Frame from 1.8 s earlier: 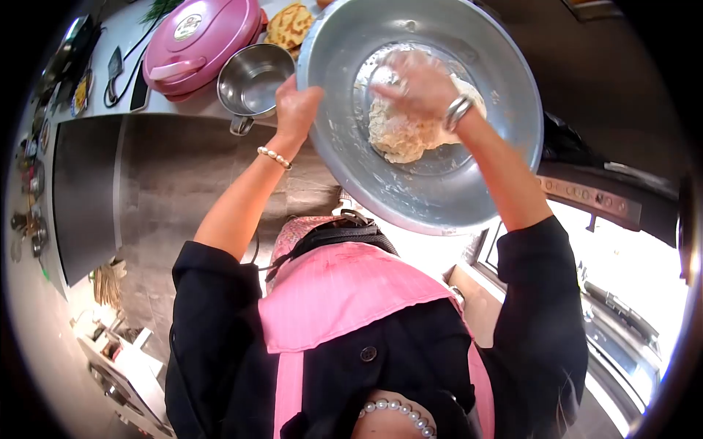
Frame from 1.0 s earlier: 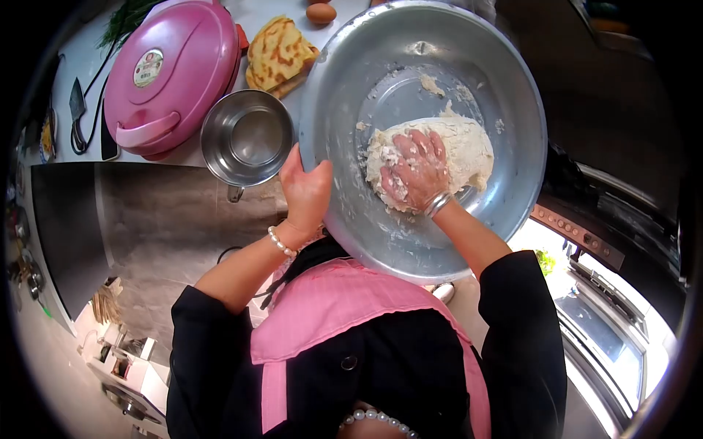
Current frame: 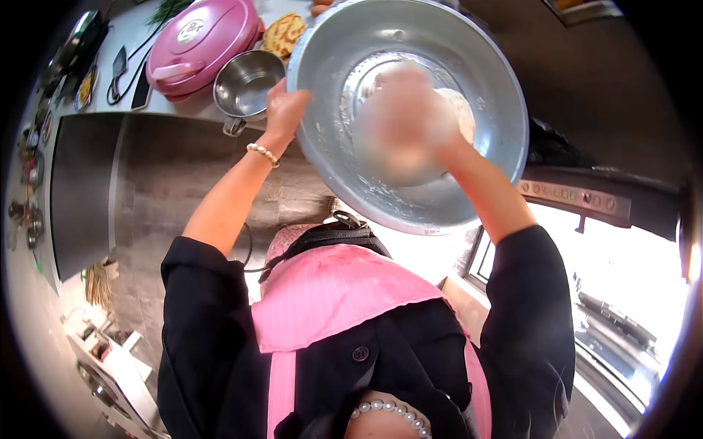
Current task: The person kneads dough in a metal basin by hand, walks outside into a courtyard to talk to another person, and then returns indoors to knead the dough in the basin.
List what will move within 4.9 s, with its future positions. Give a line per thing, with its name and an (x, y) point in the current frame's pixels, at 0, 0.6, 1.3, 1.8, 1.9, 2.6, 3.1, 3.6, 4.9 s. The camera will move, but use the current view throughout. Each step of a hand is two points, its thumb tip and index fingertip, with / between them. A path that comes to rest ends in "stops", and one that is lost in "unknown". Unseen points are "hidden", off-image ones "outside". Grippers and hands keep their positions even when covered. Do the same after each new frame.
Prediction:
large lump of dough: (420, 132) (433, 146) (408, 123) (372, 112) (408, 139) (408, 139) (408, 139) hidden hidden
left hand: (304, 94)/(309, 83) (306, 89)/(308, 84) (303, 93)/(308, 84) (36, 204)/(51, 176) unknown
right hand: (373, 115)/(382, 100) (376, 135)/(375, 130) (353, 141)/(356, 137) (386, 82)/(381, 61) (413, 70)/(413, 51) (582, 215)/(565, 239) (599, 322)/(591, 332) (617, 309)/(614, 314) (630, 264)/(628, 268)

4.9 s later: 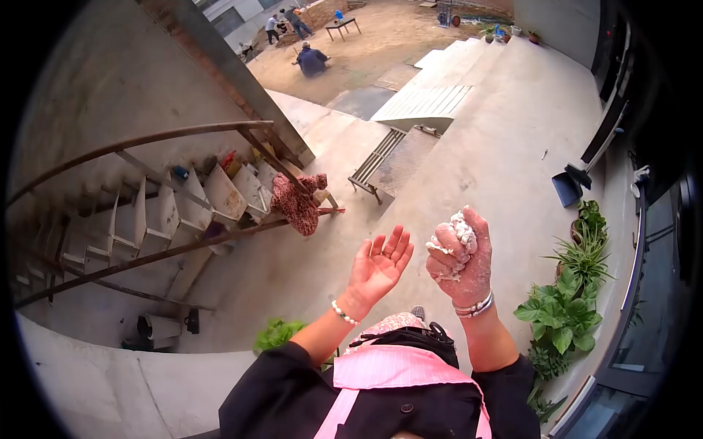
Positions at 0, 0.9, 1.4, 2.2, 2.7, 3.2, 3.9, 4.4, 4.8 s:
left hand: (369, 237)/(378, 238) (407, 84)/(411, 77) (372, 63)/(373, 60) (320, 81)/(320, 77) (298, 90)/(298, 87) (276, 70)/(276, 68) (246, 75)/(246, 75) (235, 47)/(234, 45) (225, 51)/(225, 49)
right hand: (468, 210)/(473, 252) (471, 28)/(479, 36) (425, 11)/(431, 15) (373, 19)/(375, 22) (337, 32)/(339, 35) (310, 43)/(310, 45) (268, 44)/(269, 46) (255, 43)/(256, 44) (242, 46)/(243, 47)

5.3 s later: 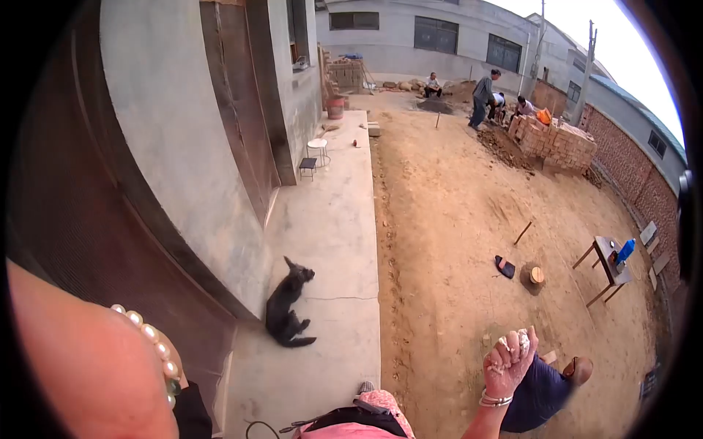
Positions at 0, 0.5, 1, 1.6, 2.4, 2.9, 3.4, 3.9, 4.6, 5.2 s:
left hand: (211, 397)/(223, 375) (302, 87)/(307, 78) (341, 119)/(341, 117) (333, 90)/(333, 89) (330, 82)/(330, 80) (344, 70)/(344, 69) (351, 72)/(352, 71) (357, 73)/(357, 72) (365, 80)/(365, 79) (369, 81)/(369, 80)
right hand: (533, 329)/(522, 355) (413, 129)/(411, 136) (378, 98)/(378, 99) (369, 72)/(367, 73) (363, 64)/(361, 65) (373, 62)/(370, 62) (380, 59)/(377, 60) (387, 62)/(385, 62) (395, 69)/(394, 70) (396, 71)/(395, 72)

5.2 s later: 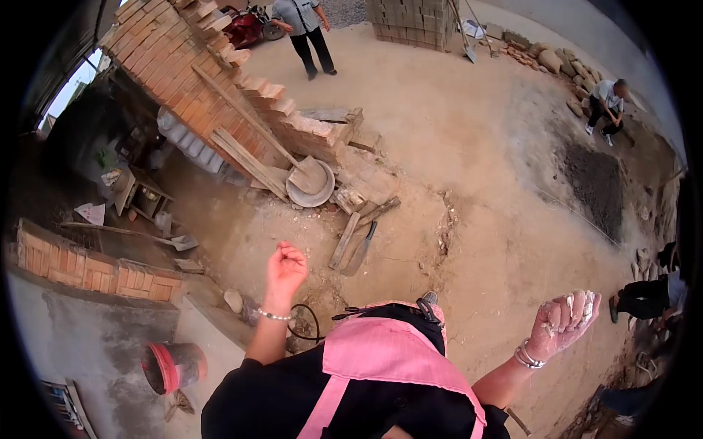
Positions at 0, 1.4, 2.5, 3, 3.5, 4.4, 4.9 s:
left hand: (283, 244)/(280, 244) (312, 145)/(310, 145) (379, 74)/(379, 70) (354, 40)/(355, 39) (326, 36)/(327, 35) (265, 49)/(265, 48) (250, 42)/(249, 42)
right hand: (599, 299)/(579, 326) outside/(434, 6) (464, 0)/(466, 4) outside outside (288, 6)/(291, 5) (277, 7)/(279, 7)

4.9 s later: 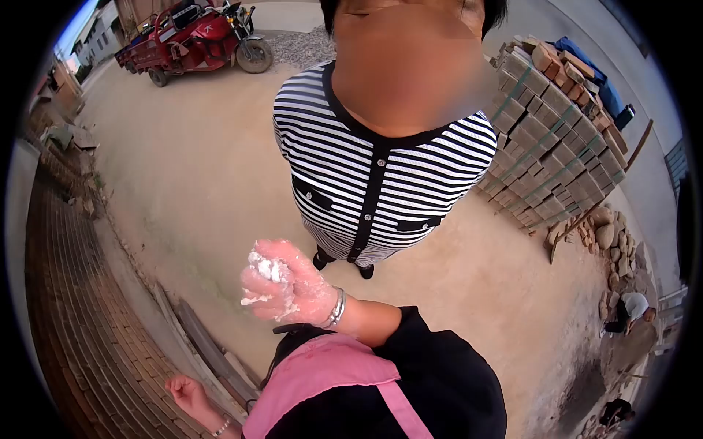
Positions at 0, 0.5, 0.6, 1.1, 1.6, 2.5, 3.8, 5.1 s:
left hand: (170, 385)/(167, 387) (137, 303)/(134, 303) (132, 292)/(128, 291) (136, 276)/(134, 276) stops
right hand: (261, 239)/(286, 282) (240, 201)/(243, 241) (239, 203)/(242, 246) (254, 217)/(257, 264) (258, 223)/(259, 272) (257, 224)/(256, 271) (267, 231)/(266, 279) (262, 226)/(263, 272)

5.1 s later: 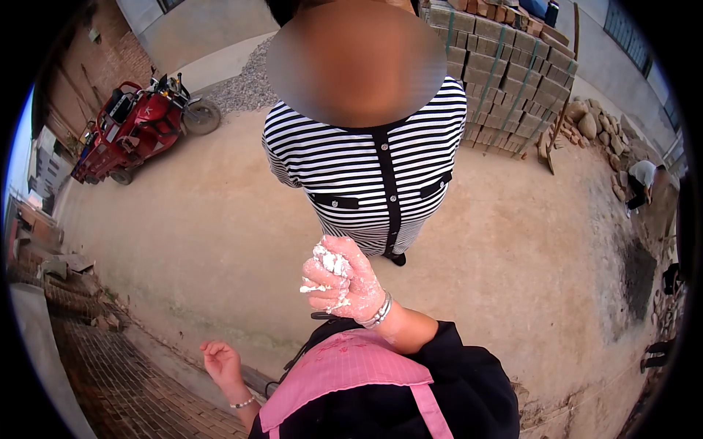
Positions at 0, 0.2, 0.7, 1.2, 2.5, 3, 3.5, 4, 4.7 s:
left hand: (205, 346)/(202, 347) (204, 345)/(201, 346) (206, 348)/(202, 349) (209, 349)/(205, 349) (200, 354)/(198, 354) (209, 331)/(205, 329) (260, 274)/(253, 276) (260, 277)/(256, 278) (256, 286)/(252, 286)
right hand: (326, 234)/(345, 271) (327, 235)/(345, 272) (327, 238)/(345, 274) (330, 244)/(349, 278) (333, 252)/(349, 290) (356, 248)/(369, 290) (494, 284)/(477, 330) (484, 288)/(474, 331) (448, 272)/(445, 316)

